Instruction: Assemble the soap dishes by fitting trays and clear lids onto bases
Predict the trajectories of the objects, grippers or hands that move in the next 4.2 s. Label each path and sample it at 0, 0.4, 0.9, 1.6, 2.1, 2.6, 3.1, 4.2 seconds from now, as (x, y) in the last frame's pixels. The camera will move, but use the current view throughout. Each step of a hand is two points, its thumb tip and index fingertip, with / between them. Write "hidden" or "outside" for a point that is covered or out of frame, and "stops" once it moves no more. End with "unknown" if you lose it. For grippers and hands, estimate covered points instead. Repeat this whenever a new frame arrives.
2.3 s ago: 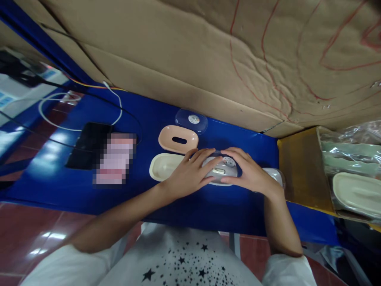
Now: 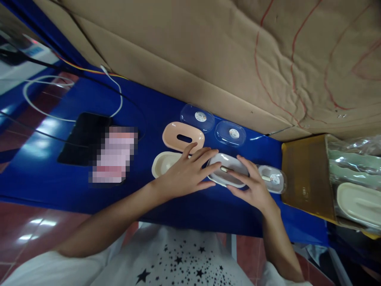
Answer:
grey slotted tray: (228, 171) (237, 165) (225, 150) stops
grey slotted tray: (270, 179) (270, 179) (270, 179) (270, 179) (270, 179) (270, 179) (255, 184) (264, 189)
clear lid with sticker: (271, 177) (271, 177) (271, 177) (264, 180) (273, 169) (256, 141) stops
left hand: (214, 180)/(220, 164) (215, 178)/(220, 164) (212, 191)/(211, 194) (213, 191)/(212, 192) (225, 203)/(231, 200) (221, 197)/(224, 196) (218, 195)/(221, 193) (215, 187)/(217, 185)
right hand: (229, 185)/(226, 172) (236, 179)/(235, 166) (226, 164)/(225, 146) (261, 190)/(263, 167) (262, 179)/(270, 152) (249, 152)/(252, 129) (254, 197)/(257, 185) (266, 202)/(264, 188)

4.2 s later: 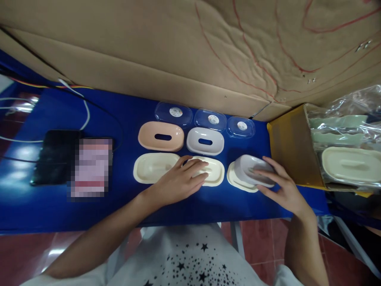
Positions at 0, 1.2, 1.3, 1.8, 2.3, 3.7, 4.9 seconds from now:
peach slotted tray: (161, 136) (161, 136) (161, 136) (166, 139) (168, 140) (167, 176) (171, 168)
grey slotted tray: (255, 172) (244, 148) stops
cream oval base: (205, 171) (205, 173) (203, 172) (210, 168) (208, 175) (220, 175) (220, 175)
left hand: (202, 179)/(206, 177) (173, 154)/(177, 134) (169, 154)/(172, 132) (170, 152)/(164, 124) (174, 152)/(167, 123) (164, 188)/(166, 175) (168, 150)/(174, 131)
right hand: (258, 183)/(253, 170) (223, 168)/(216, 157) (202, 179)/(193, 170) (193, 179)/(182, 169) (191, 184)/(182, 175) (187, 181)/(180, 177) (191, 176)/(181, 172)

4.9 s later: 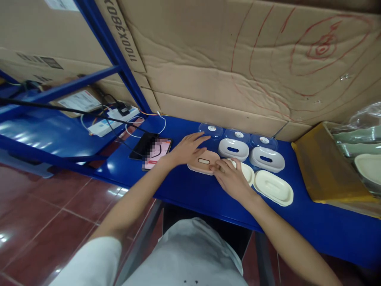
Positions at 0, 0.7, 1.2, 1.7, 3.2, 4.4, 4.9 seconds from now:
peach slotted tray: (204, 161) (206, 159) (204, 161) (205, 159) (202, 144) (200, 132) (200, 132)
grey slotted tray: (233, 149) (233, 149) (233, 149) (233, 149) (233, 149) (244, 161) (236, 169)
clear lid with sticker: (211, 130) (209, 142) (204, 158) (205, 158) (202, 142) (201, 130) (201, 130)
left hand: (204, 149)/(209, 138) (209, 153)/(212, 135) (200, 171)/(208, 151) (201, 172)/(209, 150) (199, 150)/(202, 135) (237, 171)/(239, 162) (225, 178)/(230, 168)
right hand: (217, 172)/(210, 169) (220, 167)/(219, 152) (217, 170)/(213, 157) (217, 171)/(211, 155) (223, 167)/(222, 149) (254, 159)/(253, 142) (244, 160)/(242, 149)

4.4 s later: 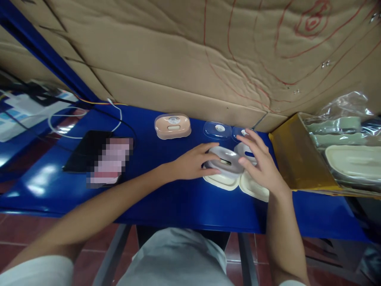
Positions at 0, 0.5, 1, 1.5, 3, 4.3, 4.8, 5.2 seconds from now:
grey slotted tray: (225, 160) (217, 169) (205, 161) (204, 160) (200, 164) (199, 159) stops
clear lid with sticker: (217, 130) (217, 130) (217, 130) (217, 130) (215, 138) (200, 156) stops
left hand: (218, 172)/(219, 161) (205, 180)/(210, 168) (195, 173)/(204, 155) (195, 171)/(201, 153) (192, 174)/(199, 150) (192, 170)/(199, 145) stops
right hand: (236, 159)/(235, 138) (224, 159)/(223, 146) (212, 169)/(207, 152) (216, 149)/(218, 133) (215, 150)/(219, 141) (204, 170)/(205, 153) (204, 172)/(204, 153) (204, 172)/(202, 154)

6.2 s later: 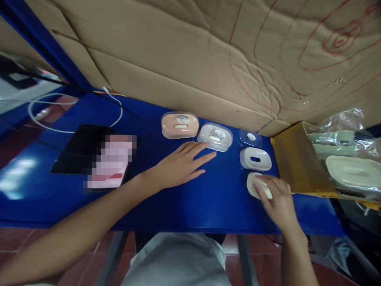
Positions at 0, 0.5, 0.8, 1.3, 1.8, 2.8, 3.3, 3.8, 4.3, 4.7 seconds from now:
grey slotted tray: (256, 160) (256, 160) (255, 159) (248, 161) (219, 170) (216, 167) stops
clear lid with sticker: (250, 138) (250, 138) (250, 138) (250, 138) (250, 138) (250, 138) (250, 138) (250, 138) (249, 139) (248, 147)
cream oval base: (261, 187) (229, 182) (221, 179) (216, 169) hidden hidden hidden hidden hidden hidden
left hand: (203, 168)/(214, 155) (211, 194)/(228, 177) (213, 197)/(225, 177) (201, 180)/(217, 169) (210, 187)/(223, 172) (208, 180)/(219, 170) (207, 179)/(218, 171) (206, 178)/(219, 172) (208, 183)/(217, 173) (207, 183)/(217, 173)
right hand: (255, 186)/(253, 177) (226, 194)/(216, 184) (258, 157)/(255, 149) (244, 172)/(248, 154) (217, 188)/(220, 160) (222, 182)/(224, 159) (223, 180)/(221, 162) (223, 181)/(218, 167) (244, 154)/(248, 138) (244, 158)/(247, 143)

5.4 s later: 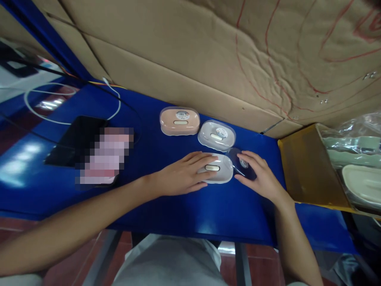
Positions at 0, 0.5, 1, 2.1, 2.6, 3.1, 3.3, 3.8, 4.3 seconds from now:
clear lid with sticker: (242, 163) (214, 166) (215, 170) (213, 170) (215, 169) stops
left hand: (205, 182)/(217, 175) (206, 182)/(221, 167) (207, 188)/(223, 162) (207, 186)/(218, 165) (207, 187)/(221, 165) (204, 185)/(221, 161) (204, 185)/(221, 161) (203, 185)/(220, 161) (204, 183)/(217, 162)
right hand: (237, 175)/(237, 156) (222, 184)/(220, 162) (215, 188)/(209, 172) (218, 189)/(214, 167) (217, 189)/(214, 167) (218, 186)/(214, 166) stops

